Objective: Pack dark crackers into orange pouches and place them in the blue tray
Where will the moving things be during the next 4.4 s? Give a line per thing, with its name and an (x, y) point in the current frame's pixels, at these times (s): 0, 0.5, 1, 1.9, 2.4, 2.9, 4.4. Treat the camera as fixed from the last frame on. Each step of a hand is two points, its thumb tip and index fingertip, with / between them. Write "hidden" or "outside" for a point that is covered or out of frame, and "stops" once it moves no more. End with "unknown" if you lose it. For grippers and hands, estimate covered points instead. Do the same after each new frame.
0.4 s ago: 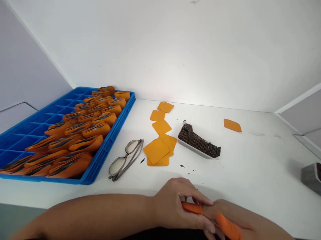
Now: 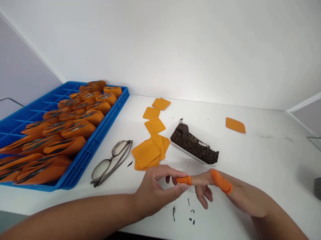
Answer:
left hand: (187, 185)/(186, 177) (184, 185)/(182, 176) (189, 196)/(187, 173) (185, 184)/(185, 175) (181, 179)/(181, 166) (181, 180)/(177, 160) (188, 209)/(184, 156)
right hand: (207, 171)/(183, 191) (209, 174)/(178, 179) (212, 183)/(179, 183) (203, 176)/(177, 177) (187, 186)/(173, 172) (194, 188)/(176, 174) (193, 207)/(169, 193)

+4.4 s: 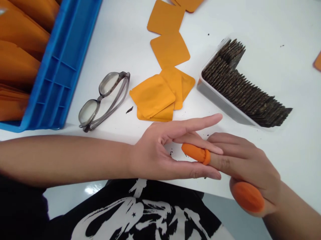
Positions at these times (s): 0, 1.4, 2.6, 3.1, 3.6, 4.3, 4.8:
left hand: (216, 189)/(249, 112) (220, 187)/(241, 135) (219, 182)/(241, 142) (217, 182)/(233, 143) (216, 168)/(229, 141) (200, 141)/(235, 147) (199, 149)/(234, 154)
right hand: (240, 202)/(185, 159) (236, 201)/(185, 152) unknown

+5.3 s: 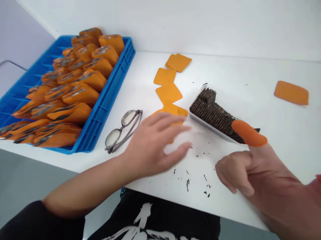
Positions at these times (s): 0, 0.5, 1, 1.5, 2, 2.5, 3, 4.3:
orange pouch: (159, 113) (162, 117) (142, 110) (191, 143) (218, 165) (192, 152) (208, 168) (196, 163)
left hand: (188, 146)/(188, 130) (164, 120)/(162, 103) (153, 105)/(153, 103) (177, 126)/(164, 121) (205, 159)/(201, 141) (186, 137)/(177, 138) (212, 189)/(205, 147) (202, 167)/(213, 140)

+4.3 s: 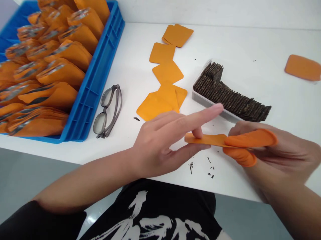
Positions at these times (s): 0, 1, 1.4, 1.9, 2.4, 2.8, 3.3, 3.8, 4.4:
orange pouch: (210, 140) (214, 156) (215, 148) (203, 131) (199, 131) (201, 132) (203, 147) (197, 147) (183, 139)
left hand: (210, 148)/(228, 113) (220, 182)/(236, 133) (211, 161)/(229, 143) (190, 129)/(208, 108) (210, 143)/(212, 103) (198, 133)/(208, 108) (207, 157)/(205, 145) (202, 159)/(202, 143) (187, 156)/(205, 131)
right hand: (220, 150)/(226, 144) (198, 166)/(247, 174) (199, 157)/(229, 157) (213, 140)/(210, 137) (202, 142)/(226, 158) (201, 137)/(214, 150) (194, 162)/(230, 160) (197, 157)/(207, 157) (196, 159)/(201, 151)

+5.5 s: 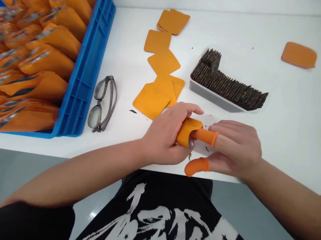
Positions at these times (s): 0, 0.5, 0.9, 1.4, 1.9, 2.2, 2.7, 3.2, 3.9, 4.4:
orange pouch: (188, 132) (191, 138) (193, 133) (195, 126) (198, 125) (193, 123) (196, 126) (200, 132) (194, 133) (194, 131)
left hand: (189, 142)/(202, 116) (190, 146)/(217, 124) unknown
right hand: (183, 156)/(200, 145) (189, 145)/(216, 148) unknown

